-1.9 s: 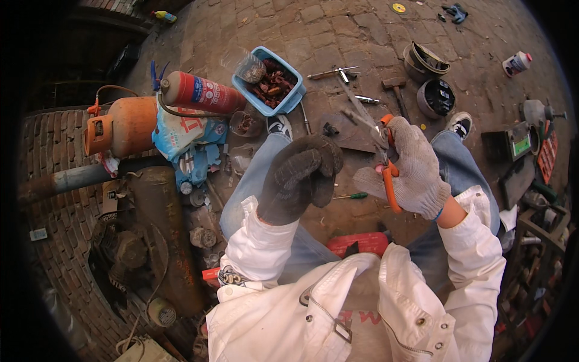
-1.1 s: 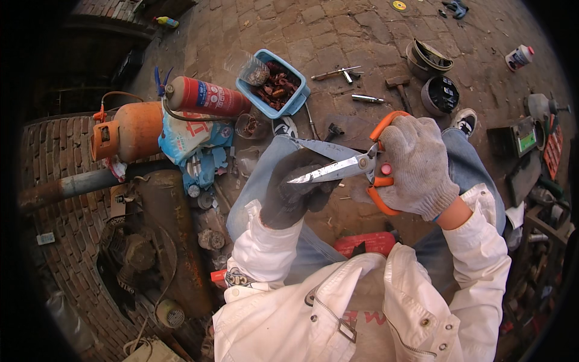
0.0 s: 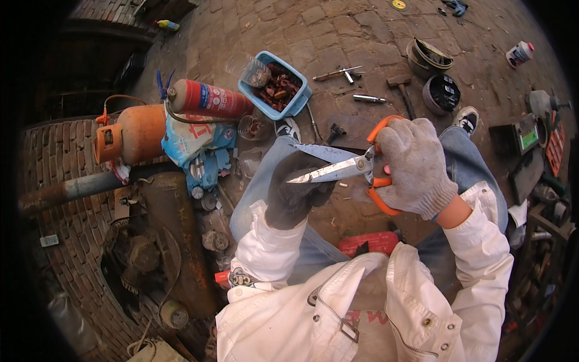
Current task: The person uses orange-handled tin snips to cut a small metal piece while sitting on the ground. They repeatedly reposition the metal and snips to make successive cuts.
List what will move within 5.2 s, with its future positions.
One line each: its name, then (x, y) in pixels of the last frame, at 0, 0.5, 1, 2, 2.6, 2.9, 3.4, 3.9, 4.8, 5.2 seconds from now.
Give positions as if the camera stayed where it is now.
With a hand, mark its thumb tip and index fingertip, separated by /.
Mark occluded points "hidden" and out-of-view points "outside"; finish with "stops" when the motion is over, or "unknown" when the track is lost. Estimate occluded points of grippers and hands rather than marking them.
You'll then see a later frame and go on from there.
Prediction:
small thin metal piece: hidden hidden hidden hidden (318, 152) (314, 166) (309, 169) (306, 165) (308, 168) (322, 154)
left hand: (308, 178)/(315, 169) (308, 187)/(313, 175) (309, 181)/(315, 170) (308, 171)/(323, 160) (309, 168)/(323, 165) (308, 166)/(321, 160) (308, 174)/(319, 149) (308, 157)/(321, 155) (304, 163)/(315, 155) (322, 168)/(325, 166)
right hand: (377, 173)/(381, 148) (376, 182)/(378, 157) (374, 176)/(380, 149) (377, 175)/(380, 147) (377, 176)/(382, 147) (377, 173)/(380, 142) (373, 179)/(379, 150) (372, 185)/(380, 156) (368, 184)/(378, 153) (368, 184)/(376, 160)

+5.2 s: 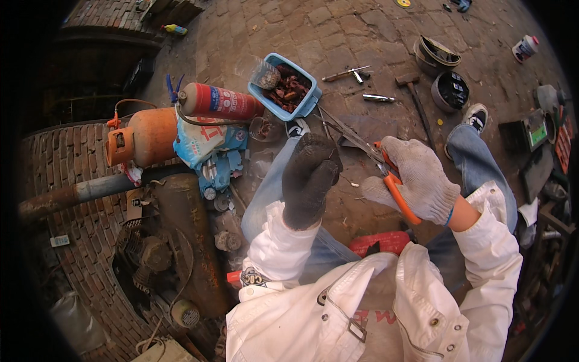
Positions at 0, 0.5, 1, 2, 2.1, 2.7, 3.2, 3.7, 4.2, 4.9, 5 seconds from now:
orange-handled tin snips: (375, 156) (372, 161) (370, 160) (412, 152) (415, 153) (427, 151) (446, 164) (438, 116) (391, 136) stops
small thin metal piece: (331, 154) (324, 160) (320, 150) (375, 174) (377, 173) (390, 169) (376, 156) (361, 144) (346, 132) stops
left hand: (331, 168)/(334, 166) (332, 164)/(331, 152) (330, 165)/(332, 157) (370, 185)/(375, 183) (373, 185)/(377, 183) (384, 176)/(387, 180) (377, 162)/(392, 176) (364, 146)/(365, 133) (349, 148)/(354, 144) (355, 146)/(348, 145) (350, 150)/(356, 145)
right hand: (377, 183)/(385, 159) (380, 187)/(385, 148) (372, 182)/(390, 155) (389, 150)/(386, 147) (389, 155)/(386, 151) (405, 152)/(398, 140) (423, 145)/(409, 138) (405, 130)/(414, 114) (395, 156)/(405, 127) stops

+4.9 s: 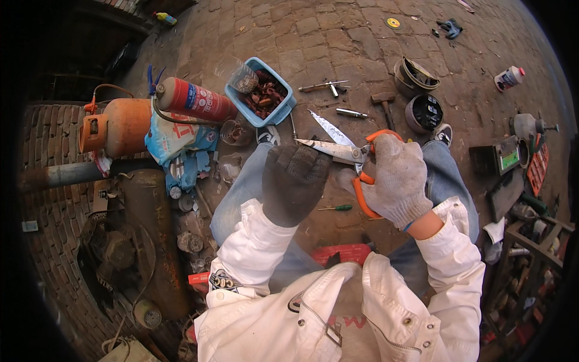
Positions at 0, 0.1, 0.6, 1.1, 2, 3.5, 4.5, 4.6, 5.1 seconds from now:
orange-handled tin snips: (357, 154) (357, 153) (358, 154) (358, 156) (357, 162) (387, 140) (395, 112) (393, 114) (385, 120)
small thin metal piece: (313, 145) (313, 142) (313, 143) (313, 147) (310, 144) hidden (355, 170) (352, 170) (344, 165)
left hand: (324, 159)/(317, 157) (318, 163)/(325, 158) (321, 161)/(321, 160) (317, 159)/(318, 158) (312, 162)/(319, 157) (307, 165)/(320, 171) (335, 172)/(337, 190) (333, 171)/(335, 187) (335, 199)/(342, 213)
right hand: (361, 173)/(373, 149) (361, 172)/(374, 149) (363, 176)/(372, 148) (362, 179)/(371, 151) (363, 183)/(373, 160) (353, 168)/(363, 152) (358, 158)/(361, 156) (357, 159)/(362, 159) (360, 179)/(369, 186)

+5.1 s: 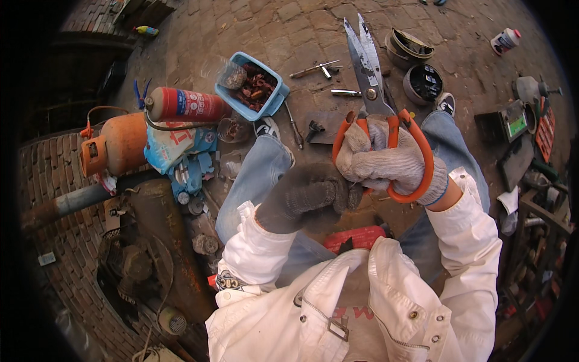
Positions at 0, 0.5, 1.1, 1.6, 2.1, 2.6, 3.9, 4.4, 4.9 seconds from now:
orange-handled tin snips: (373, 97) (383, 100) (376, 98) (371, 97) (365, 104) (371, 90) (383, 91) (382, 90) (399, 96)
small thin metal piece: (337, 151) (328, 146) (319, 137) (324, 144) (324, 148) hidden hidden hidden hidden
left hand: (328, 191)/(339, 203) (327, 164)/(332, 161) (308, 154)/(319, 156) (324, 160)/(329, 155) (315, 157)/(328, 155) (303, 151)/(323, 158) (325, 163)/(335, 183) (321, 168)/(318, 192) (291, 156)/(293, 180)
right hand: (352, 166)/(365, 172) (341, 144)/(354, 145) (351, 136)/(353, 129) (334, 149)/(348, 144) (349, 117)/(355, 121) (345, 145)/(353, 142) (348, 152)/(359, 143) (349, 153)/(344, 150) (353, 130)/(369, 101)

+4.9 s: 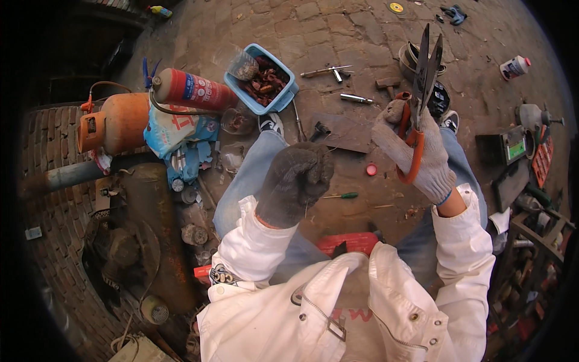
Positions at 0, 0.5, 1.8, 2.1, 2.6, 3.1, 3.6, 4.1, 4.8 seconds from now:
orange-handled tin snips: (417, 109) (364, 146) (364, 158) (362, 152) (362, 157) (360, 161) (362, 154) (362, 149) (341, 153)
small thin metal piece: hidden (315, 155) (323, 161) (316, 157) (313, 165) (313, 161) (319, 157) (308, 138) (293, 146)
left hand: (308, 153)/(306, 178) (305, 156)/(320, 168) (299, 160)/(285, 181) (303, 162)/(310, 169) (296, 169)/(300, 150) (293, 164)/(305, 155) (289, 162)/(304, 156) (295, 153)/(305, 163) (312, 167)/(322, 159)
right hand: (370, 135)/(387, 110) (376, 161)/(379, 129) (367, 184)/(371, 162) (368, 172)/(374, 140) (370, 175)/(377, 142) (369, 182)/(374, 154) (368, 176)/(369, 149) (364, 167)/(370, 140) (350, 180)/(356, 143)

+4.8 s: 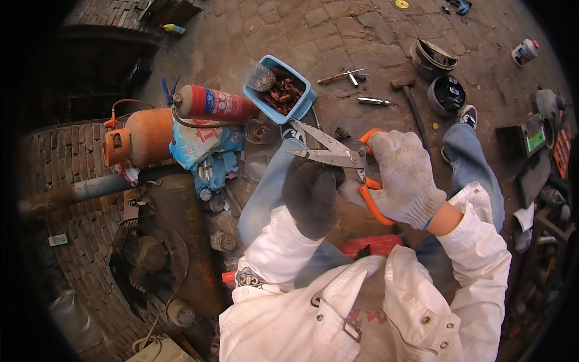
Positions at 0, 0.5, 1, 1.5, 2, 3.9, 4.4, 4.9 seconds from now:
orange-handled tin snips: (354, 158) (386, 137) (395, 113) (402, 102) (396, 114) (401, 100) (397, 106) (391, 112)
small thin metal piece: (307, 154) (323, 154) (340, 155) (358, 156) hidden hidden hidden (359, 157)
left hand: (325, 173)/(336, 165) (330, 172)/(342, 174) (361, 180)/(365, 182) (354, 171)/(361, 186) (328, 164)/(341, 170) (354, 163)/(364, 175) (368, 187)/(373, 187) (362, 171)/(373, 179)
right hand: (365, 184)/(368, 148) (352, 175)/(365, 153) (359, 156)/(376, 152) (366, 154)/(371, 149) (368, 155)/(384, 119) (373, 157)/(375, 152) (367, 162)/(376, 156) (370, 167)/(376, 152)

